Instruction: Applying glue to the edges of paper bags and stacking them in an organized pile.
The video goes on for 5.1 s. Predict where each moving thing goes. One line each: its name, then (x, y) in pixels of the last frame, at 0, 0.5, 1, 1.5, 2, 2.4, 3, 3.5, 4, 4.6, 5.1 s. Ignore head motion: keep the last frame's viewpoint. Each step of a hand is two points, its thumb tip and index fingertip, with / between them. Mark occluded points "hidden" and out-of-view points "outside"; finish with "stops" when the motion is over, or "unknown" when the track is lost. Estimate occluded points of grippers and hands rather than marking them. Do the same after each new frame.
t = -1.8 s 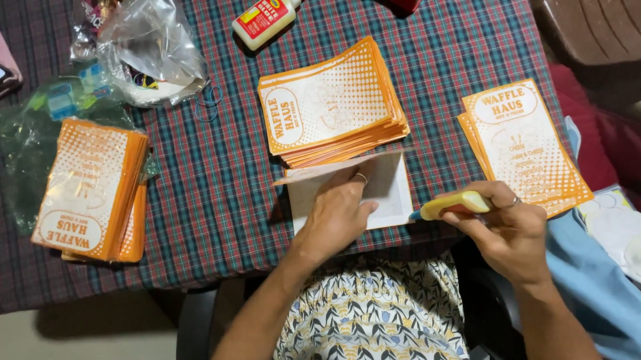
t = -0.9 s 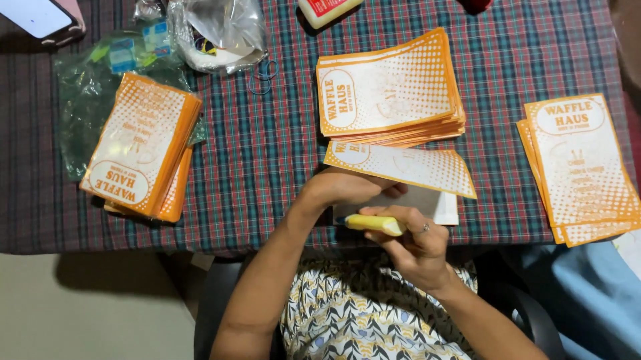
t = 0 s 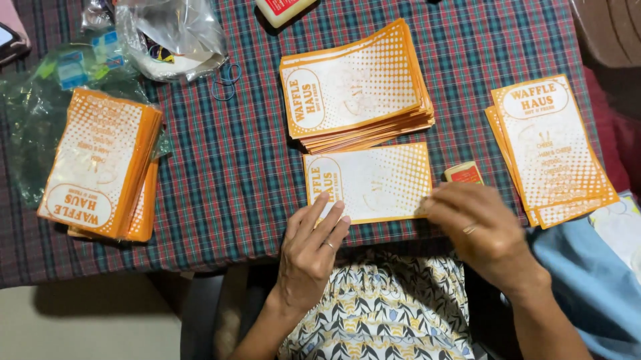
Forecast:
orange and white Waffle Haus paper bag: (369, 183) (367, 183) (369, 184) (370, 184) (369, 183) (370, 183) (369, 187) (365, 187) (367, 188) (367, 188) (365, 198)
left hand: (340, 228)/(348, 218) (336, 227)/(346, 218) (319, 229)/(326, 216) (318, 227)/(327, 220) (326, 235)/(329, 221) (330, 241)/(327, 222) (382, 197)/(379, 194) (396, 167)/(389, 146) (329, 176)/(318, 159) (287, 182)/(287, 163) (363, 250)/(356, 204)
right hand: (442, 213)/(430, 205) (433, 219)/(416, 210) (431, 221)/(416, 213) (429, 221)/(414, 211) (427, 218)/(420, 214) (427, 212)/(421, 199) (429, 216)/(412, 152) (429, 218)/(406, 155) (428, 218)/(408, 154) (426, 219)/(410, 148) (420, 255)/(406, 179)

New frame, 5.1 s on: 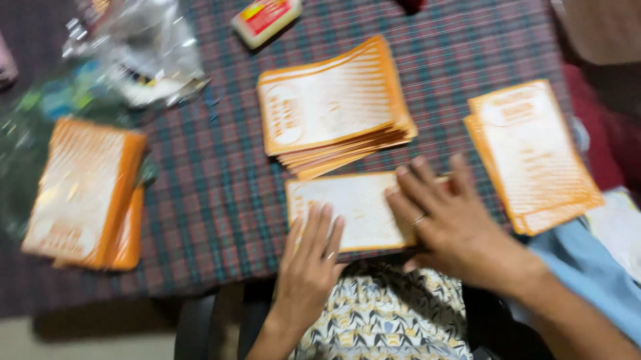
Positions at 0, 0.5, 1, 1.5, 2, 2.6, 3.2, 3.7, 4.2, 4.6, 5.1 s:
small yellow glue bottle with blue nozzle: (448, 185) (448, 185) (448, 185) (448, 185) (463, 185) (472, 187) (472, 187) (466, 178) (452, 172) (433, 175) (436, 188)
orange and white Waffle Haus paper bag: (353, 212) (389, 229) (527, 148) stops
orange and white Waffle Haus paper bag: (327, 100) (327, 100) (327, 100) (317, 101) (309, 126) (343, 197) (348, 201) (342, 209) (338, 195) stops
left hand: (354, 264)/(343, 219) (313, 235)/(315, 231) (349, 150)/(339, 130) (346, 132)/(342, 128) (353, 141)/(344, 148) (376, 208)/(371, 210) (377, 232)/(371, 240) (367, 216)/(363, 207) (382, 205)/(371, 174) (387, 213)/(376, 169) (390, 218)/(370, 175)
right hand: (412, 266)/(392, 191) (471, 232)/(461, 237) (571, 183)/(601, 169) (446, 220)/(464, 179) (451, 205)/(464, 170) (414, 238)/(394, 219) (424, 219)/(408, 210) (455, 203)/(478, 158) (446, 182)/(459, 163) (430, 184)/(435, 176) (435, 196)/(444, 184)

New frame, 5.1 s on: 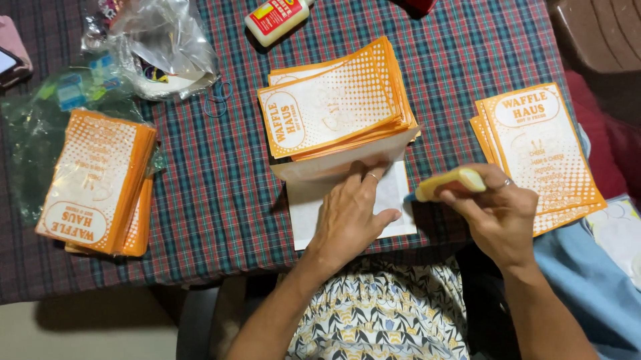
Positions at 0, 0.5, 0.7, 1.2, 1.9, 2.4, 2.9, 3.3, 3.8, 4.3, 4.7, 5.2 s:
small yellow glue bottle with blue nozzle: (447, 185) (453, 216) (444, 223) (363, 239) (466, 206) (462, 199) stops
orange and white Waffle Haus paper bag: (350, 190) (350, 192) (350, 197) (348, 193) (356, 202) stops
left hand: (399, 215)/(381, 171) (388, 209)/(373, 199) (378, 203)/(362, 218) (366, 187)/(384, 182) (387, 266)/(391, 254) (326, 245)/(336, 237) (329, 244)/(334, 234) (333, 245)/(334, 231) (290, 239)/(310, 222) (299, 235)/(309, 219) (310, 240)/(312, 220) (362, 206)/(379, 168)
right hand: (445, 193)/(454, 182) (452, 225)/(454, 219) (440, 233)/(443, 220) (363, 250)/(362, 229) (467, 196)/(483, 176) (418, 246)/(405, 230) (419, 242)/(397, 226) (418, 239)/(397, 225) (417, 239)/(398, 227) (416, 238)/(397, 227) (415, 234)/(402, 173) (412, 236)/(399, 169)

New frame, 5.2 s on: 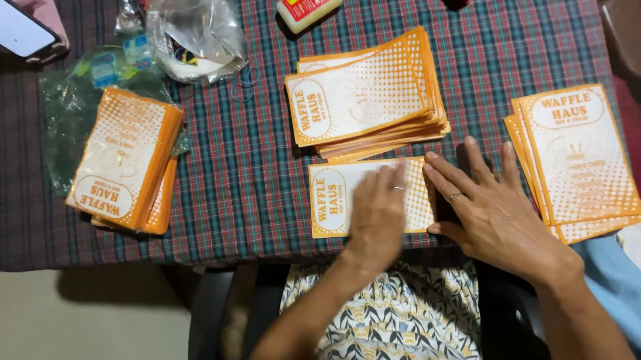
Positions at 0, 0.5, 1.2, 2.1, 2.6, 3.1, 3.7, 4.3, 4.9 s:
small yellow glue bottle with blue nozzle: (489, 198) (489, 198) (489, 198) (487, 211) (516, 195) (464, 181) (463, 175) (475, 216) (379, 233)
orange and white Waffle Haus paper bag: (372, 197) (369, 195) (621, 145) (577, 161) stops
orange and white Waffle Haus paper bag: (358, 93) (358, 93) (360, 106) (377, 182) (367, 193) (363, 185) (363, 181) (361, 181) (360, 166)
left hand: (381, 200)/(402, 162) (300, 188)/(301, 163) (357, 145)/(359, 138) (371, 189)/(372, 174) (390, 228)/(396, 230) (403, 201)/(398, 158) (403, 202)/(399, 159) (396, 199)/(398, 164) (380, 178)/(395, 170)
right hand: (431, 233)/(424, 164) (430, 224)/(423, 172) outside (482, 213)/(497, 176) (524, 199)/(537, 174) (462, 187)/(474, 172) (462, 180)/(473, 178) (472, 225)/(487, 204) (379, 242)/(385, 224)

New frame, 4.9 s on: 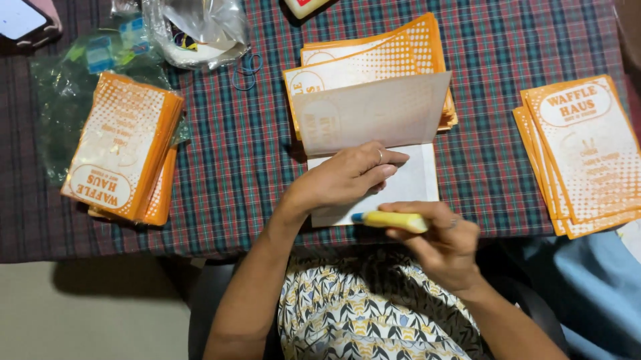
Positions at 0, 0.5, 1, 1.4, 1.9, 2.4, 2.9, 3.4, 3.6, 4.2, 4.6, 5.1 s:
small yellow glue bottle with blue nozzle: (392, 220) (415, 204) (494, 189) stops
orange and white Waffle Haus paper bag: (372, 152) (372, 153) (376, 186) (374, 185) (374, 186) (373, 187) (373, 188) (375, 189) (373, 189) (382, 239) (588, 137) (598, 138)
orange and white Waffle Haus paper bag: (353, 70) (353, 70) (353, 70) (353, 70) (353, 70) (353, 70) (353, 70) (353, 70) (353, 70) (353, 70) (356, 87) (371, 149)
left hand: (391, 165)/(405, 157) (393, 171)/(405, 161) (387, 239)/(392, 239) (341, 226)/(347, 216) (331, 227)/(346, 219) (341, 229)/(345, 219) (421, 179)/(419, 155) (324, 180)/(318, 156) (298, 190)/(307, 156) (353, 143)/(349, 108) (367, 119)/(371, 109) (382, 177)/(371, 168)
right hand: (390, 230)/(397, 212) (414, 211)/(431, 180) (493, 187)/(501, 171) (445, 236)/(426, 213) (442, 231)/(426, 216) (443, 219)/(425, 175) (435, 221)/(424, 154) (436, 224)/(425, 151) (435, 222)/(424, 150) (458, 265)/(425, 248) (629, 169)/outside (505, 180)/(525, 158)

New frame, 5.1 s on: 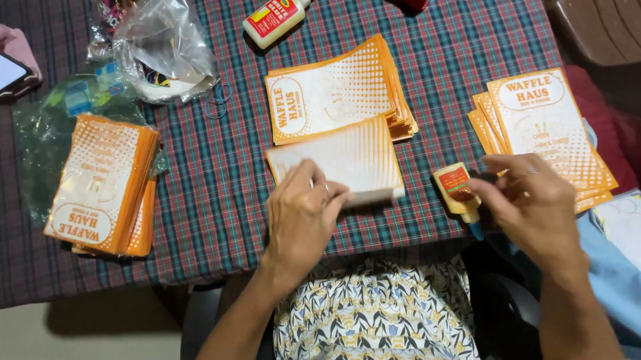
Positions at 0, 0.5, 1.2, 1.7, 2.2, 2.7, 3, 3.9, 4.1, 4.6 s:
small yellow glue bottle with blue nozzle: (459, 194) (469, 190) (426, 167) (427, 162) (453, 193) (408, 215) (346, 227) (449, 208) (442, 193) (448, 199)
orange and white Waffle Haus paper bag: (335, 168) (336, 192) (338, 188) (337, 179) (337, 177) (336, 188) stops
left hand: (352, 194)/(340, 186) (358, 210)/(363, 214) (380, 195)/(356, 185) (376, 201)/(365, 162) (376, 201)/(365, 162) (354, 187)/(360, 181) (355, 179)/(358, 197) (357, 263)/(363, 257) (323, 233)/(326, 230) (320, 232)/(318, 218)
right hand: (470, 185)/(485, 163) (467, 189)/(466, 170) (428, 172)/(433, 163) (431, 166)/(440, 156) (457, 200)/(470, 185) (414, 224)/(430, 204) (352, 234)/(362, 217) (445, 198)/(459, 173) (442, 195)/(439, 180) (401, 227)/(379, 214)

